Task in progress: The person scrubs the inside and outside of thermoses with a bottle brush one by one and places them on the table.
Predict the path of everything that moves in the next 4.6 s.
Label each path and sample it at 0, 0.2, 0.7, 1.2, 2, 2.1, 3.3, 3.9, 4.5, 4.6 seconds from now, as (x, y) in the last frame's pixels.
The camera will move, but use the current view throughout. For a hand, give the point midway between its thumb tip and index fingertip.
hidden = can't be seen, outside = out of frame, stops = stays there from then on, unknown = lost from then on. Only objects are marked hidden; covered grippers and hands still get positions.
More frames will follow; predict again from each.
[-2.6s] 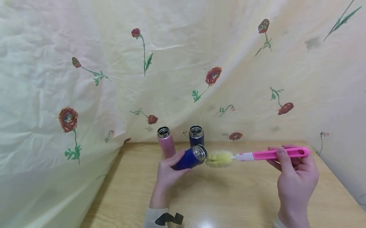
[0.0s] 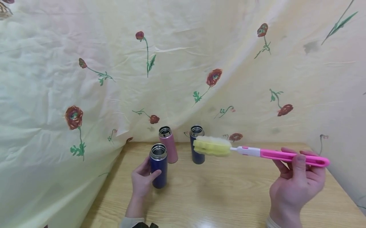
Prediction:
royal blue thermos: (160, 167) (163, 168) (170, 169) (172, 172) (180, 173) (180, 172) (176, 167) (184, 174) (189, 175) (188, 174)
bottle brush with pink handle and yellow sponge: (261, 153) (254, 152) (214, 149) (212, 149) (217, 152) (216, 153) (211, 175) (221, 153) (222, 153) (223, 152)
left hand: (162, 163) (165, 163) (169, 160) (171, 161) (180, 158) (180, 157) (177, 154) (186, 157) (190, 163) (189, 161)
right hand: (306, 152) (297, 150) (248, 145) (244, 146) (246, 145) (246, 145) (233, 154) (247, 146) (251, 146) (252, 146)

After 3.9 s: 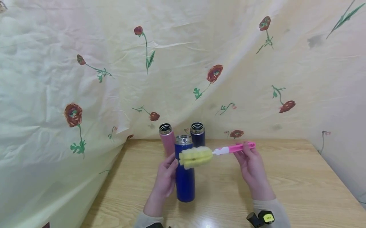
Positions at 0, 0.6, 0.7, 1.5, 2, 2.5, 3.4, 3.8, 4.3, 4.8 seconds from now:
bottle brush with pink handle and yellow sponge: (221, 151) (223, 150) (224, 149) (225, 146) (223, 150) (220, 158) (221, 166) (228, 149) (229, 147) (231, 146)
left hand: (187, 155) (191, 160) (189, 159) (189, 157) (187, 155) (181, 152) (180, 152) (188, 156) (191, 159) (193, 162)
right hand: (249, 143) (253, 143) (254, 143) (255, 143) (252, 144) (246, 146) (243, 148) (256, 143) (259, 143) (260, 143)

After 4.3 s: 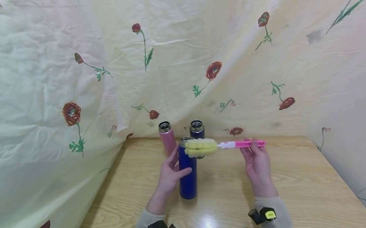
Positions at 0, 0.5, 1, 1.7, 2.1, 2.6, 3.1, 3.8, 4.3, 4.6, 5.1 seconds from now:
royal blue thermos: (188, 169) (191, 171) (190, 170) (185, 165) (183, 164) (182, 163) (189, 170) (191, 173) (191, 172) (190, 171) (187, 168)
bottle brush with pink handle and yellow sponge: (228, 145) (230, 144) (228, 145) (220, 156) (219, 165) (219, 169) (226, 149) (228, 147) (229, 143) (227, 144) (223, 156)
left hand: (191, 157) (193, 159) (191, 158) (184, 153) (183, 152) (181, 151) (188, 155) (194, 159) (192, 158) (191, 158) (186, 155)
right hand: (258, 140) (260, 140) (258, 140) (247, 143) (241, 147) (240, 148) (255, 141) (258, 140) (261, 139) (257, 140) (248, 143)

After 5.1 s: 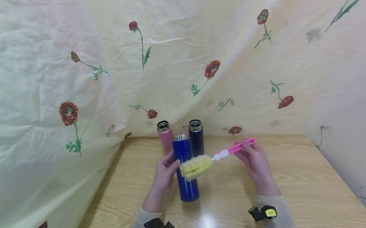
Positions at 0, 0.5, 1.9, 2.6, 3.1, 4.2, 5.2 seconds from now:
bottle brush with pink handle and yellow sponge: (221, 155) (218, 171) (225, 148) (227, 145) (223, 151) (222, 155) (227, 146)
left hand: (185, 154) (181, 151) (192, 160) (190, 156) (186, 154) (185, 154) (193, 159)
right hand: (247, 142) (237, 148) (255, 139) (256, 138) (250, 141) (248, 143) (256, 140)

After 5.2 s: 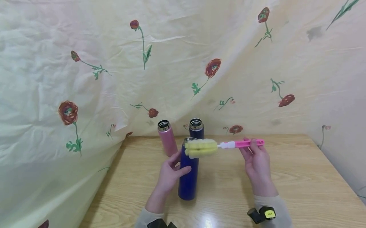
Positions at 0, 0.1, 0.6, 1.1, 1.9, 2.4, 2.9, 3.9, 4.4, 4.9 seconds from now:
royal blue thermos: (189, 170) (189, 169) (189, 170) (185, 164) (189, 167) (193, 170) (193, 172) (187, 164) (183, 153) (183, 151)
bottle brush with pink handle and yellow sponge: (228, 145) (229, 144) (226, 145) (223, 157) (226, 155) (231, 145) (234, 146) (224, 154) (228, 170) (221, 177)
left hand: (194, 158) (193, 158) (191, 157) (185, 152) (191, 153) (199, 159) (195, 160) (187, 151) (183, 142) (181, 139)
right hand: (257, 139) (258, 139) (254, 139) (247, 142) (250, 139) (261, 136) (266, 139) (250, 141) (252, 150) (250, 163)

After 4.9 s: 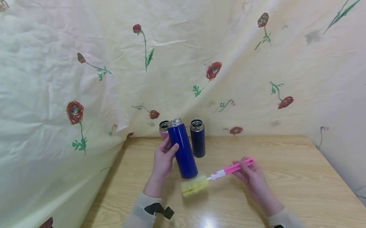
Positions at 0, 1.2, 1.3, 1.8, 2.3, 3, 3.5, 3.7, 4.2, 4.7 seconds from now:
royal blue thermos: (182, 149) (184, 152) (184, 152) (163, 153) (129, 158) (121, 158) stops
bottle brush with pink handle and yellow sponge: (218, 175) (223, 174) (222, 177) (229, 174) (232, 173) (233, 173) (233, 172) (235, 164) (242, 142) (229, 105)
left hand: (181, 138) (183, 142) (182, 142) (161, 145) (130, 153) (120, 156) (120, 156) (118, 155) (121, 156) (193, 136)
right hand: (247, 163) (252, 164) (251, 164) (259, 162) (263, 162) (264, 162) (264, 160) (267, 152) (279, 128) (263, 86)

